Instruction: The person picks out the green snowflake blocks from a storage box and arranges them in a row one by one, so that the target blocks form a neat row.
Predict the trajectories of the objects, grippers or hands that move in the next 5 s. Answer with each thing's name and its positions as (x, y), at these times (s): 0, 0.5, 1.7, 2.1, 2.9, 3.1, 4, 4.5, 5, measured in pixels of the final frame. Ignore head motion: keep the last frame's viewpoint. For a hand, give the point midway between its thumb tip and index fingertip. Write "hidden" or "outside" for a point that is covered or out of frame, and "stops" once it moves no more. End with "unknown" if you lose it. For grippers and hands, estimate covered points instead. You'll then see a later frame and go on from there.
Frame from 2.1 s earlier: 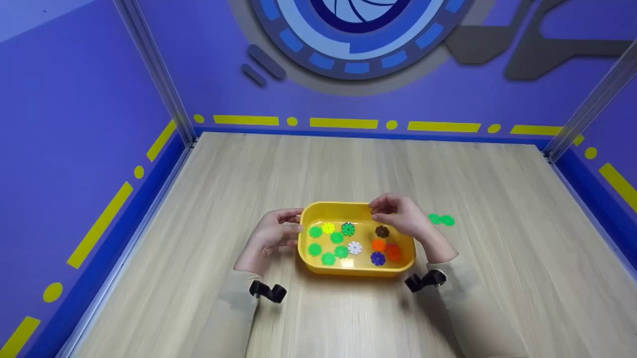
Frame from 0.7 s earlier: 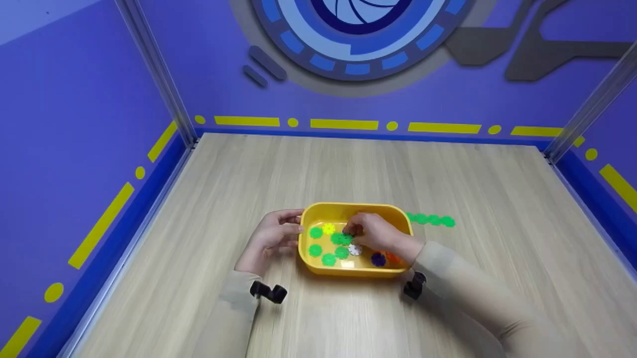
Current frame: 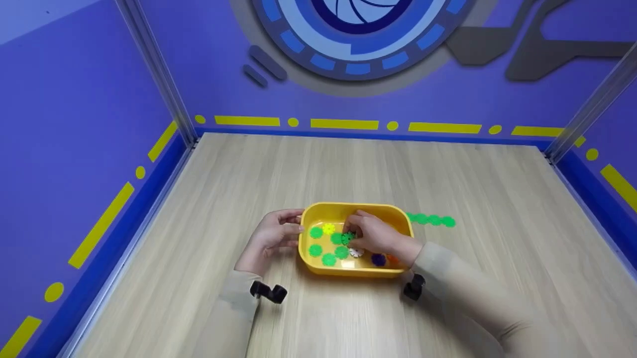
green snowflake block: (347, 239) (349, 239) (381, 219) (394, 213) (426, 202) (434, 200) (459, 210) (463, 217) (463, 220)
right hand: (350, 243) (352, 241) (387, 220) (399, 214) (432, 203) (441, 201) (462, 210) (468, 218) (469, 222)

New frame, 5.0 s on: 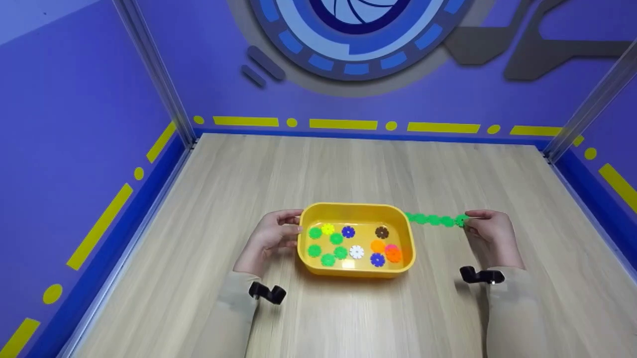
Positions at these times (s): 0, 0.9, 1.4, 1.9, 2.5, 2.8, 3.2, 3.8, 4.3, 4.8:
right hand: (468, 221) (468, 214) (451, 204) (429, 204) (402, 212) (385, 221) (361, 233) (333, 252) (329, 260) (330, 261)

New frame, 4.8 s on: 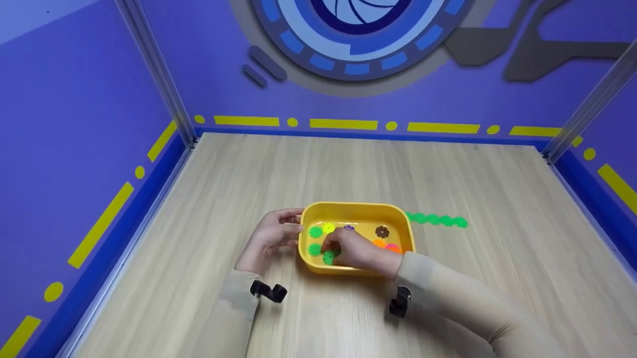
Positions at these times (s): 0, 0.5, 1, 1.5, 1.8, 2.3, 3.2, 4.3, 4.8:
green snowflake block: (328, 258) (330, 258) (338, 251) (346, 244) (351, 239) (365, 228) (414, 203) (461, 206) (475, 215)
right hand: (330, 260) (335, 260) (343, 252) (351, 245) (357, 241) (372, 230) (420, 203) (465, 207) (480, 218)

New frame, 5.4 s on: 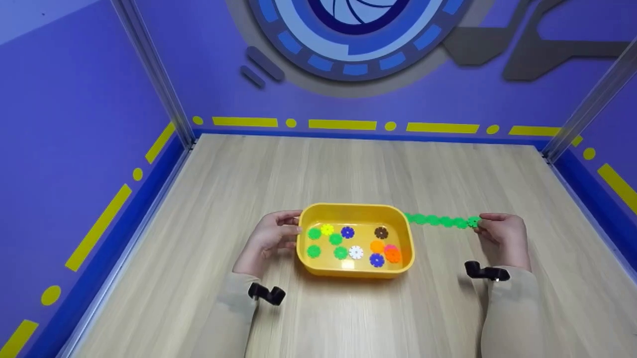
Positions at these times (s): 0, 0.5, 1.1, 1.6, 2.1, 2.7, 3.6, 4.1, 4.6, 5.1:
right hand: (482, 223) (483, 224) (478, 213) (457, 202) (427, 201) (392, 213) (348, 243) (343, 257) stops

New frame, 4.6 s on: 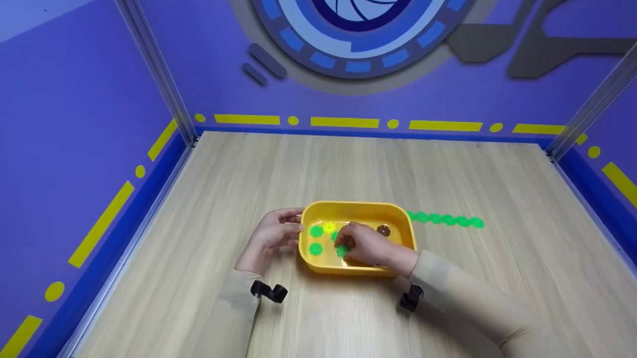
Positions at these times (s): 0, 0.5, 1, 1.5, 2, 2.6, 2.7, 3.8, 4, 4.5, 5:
green snowflake block: (341, 252) (343, 249) (348, 247) (356, 237) (375, 226) (403, 211) (410, 208) (471, 202) (478, 206) (490, 217) (490, 221)
right hand: (344, 255) (345, 254) (350, 251) (361, 240) (379, 228) (406, 213) (414, 209) (473, 204) (479, 208) (490, 219) (497, 221)

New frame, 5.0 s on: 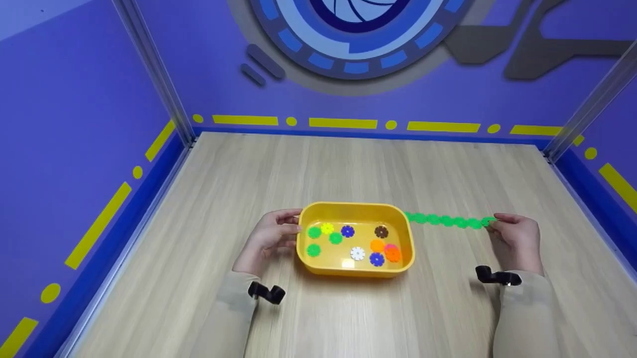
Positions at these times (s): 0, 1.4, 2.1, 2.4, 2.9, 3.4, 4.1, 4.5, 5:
right hand: (494, 222) (476, 203) (450, 199) (440, 199) (420, 202) (386, 213) (346, 231) (339, 235) (339, 242)

